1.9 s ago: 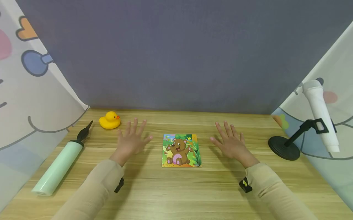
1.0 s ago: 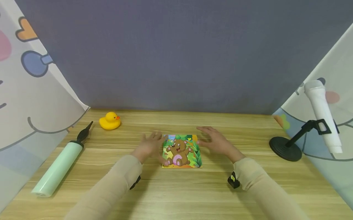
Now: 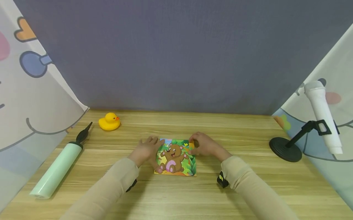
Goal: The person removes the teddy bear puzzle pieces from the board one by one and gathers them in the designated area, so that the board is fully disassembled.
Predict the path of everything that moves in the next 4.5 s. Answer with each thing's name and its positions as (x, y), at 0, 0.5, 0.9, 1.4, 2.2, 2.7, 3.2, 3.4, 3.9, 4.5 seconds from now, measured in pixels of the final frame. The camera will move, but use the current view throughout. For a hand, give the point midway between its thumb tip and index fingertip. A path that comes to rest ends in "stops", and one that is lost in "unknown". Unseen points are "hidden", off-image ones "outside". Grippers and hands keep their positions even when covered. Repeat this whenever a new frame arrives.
puzzle piece with yellow butterfly: (188, 145) (188, 145) (187, 144) (187, 145) (188, 145) (194, 142) (204, 144) stops
right hand: (189, 150) (188, 150) (188, 150) (188, 150) (189, 150) (197, 145) (207, 147) (207, 147) (208, 147) (203, 147)

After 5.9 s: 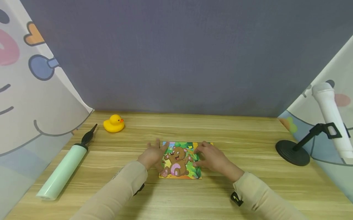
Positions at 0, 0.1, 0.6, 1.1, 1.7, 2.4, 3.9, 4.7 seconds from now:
puzzle piece with bear paw and leaves: (192, 158) (193, 158) (193, 157) (193, 153) (213, 147) (223, 148) stops
right hand: (194, 164) (195, 164) (195, 163) (195, 157) (218, 149) (227, 150) (195, 173) (195, 175)

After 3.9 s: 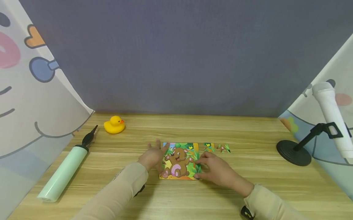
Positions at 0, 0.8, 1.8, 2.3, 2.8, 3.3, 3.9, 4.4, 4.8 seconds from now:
puzzle piece with green foliage: (194, 171) (193, 170) (194, 169) (210, 160) (226, 151) (234, 148) (237, 148) stops
right hand: (195, 174) (196, 176) (199, 173) (213, 164) (230, 155) (240, 151) (243, 152) (241, 150) (230, 150)

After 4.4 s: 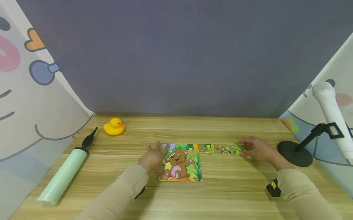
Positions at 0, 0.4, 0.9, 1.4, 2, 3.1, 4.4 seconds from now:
right hand: (241, 151) (230, 151) (209, 155) (192, 156) (185, 158) (182, 155) (184, 152)

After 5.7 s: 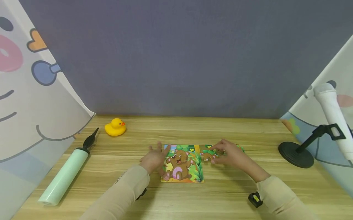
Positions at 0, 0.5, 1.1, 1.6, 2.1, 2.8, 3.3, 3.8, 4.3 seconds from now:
puzzle piece with bear forehead: (208, 155) (215, 165) stops
brown puzzle piece with bear mouth: (180, 161) (180, 161) (180, 161) (180, 161) (180, 161) (181, 161) (181, 159) (183, 158) (196, 155)
right hand: (211, 159) (218, 170) (217, 169) (201, 163) (185, 164) (184, 166) (184, 166) (187, 162) (199, 159)

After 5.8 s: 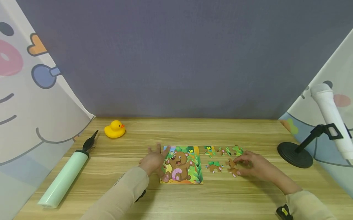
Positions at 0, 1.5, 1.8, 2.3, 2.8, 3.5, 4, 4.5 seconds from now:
right hand: (237, 172) (187, 175) (183, 177) (183, 179) (187, 175) stops

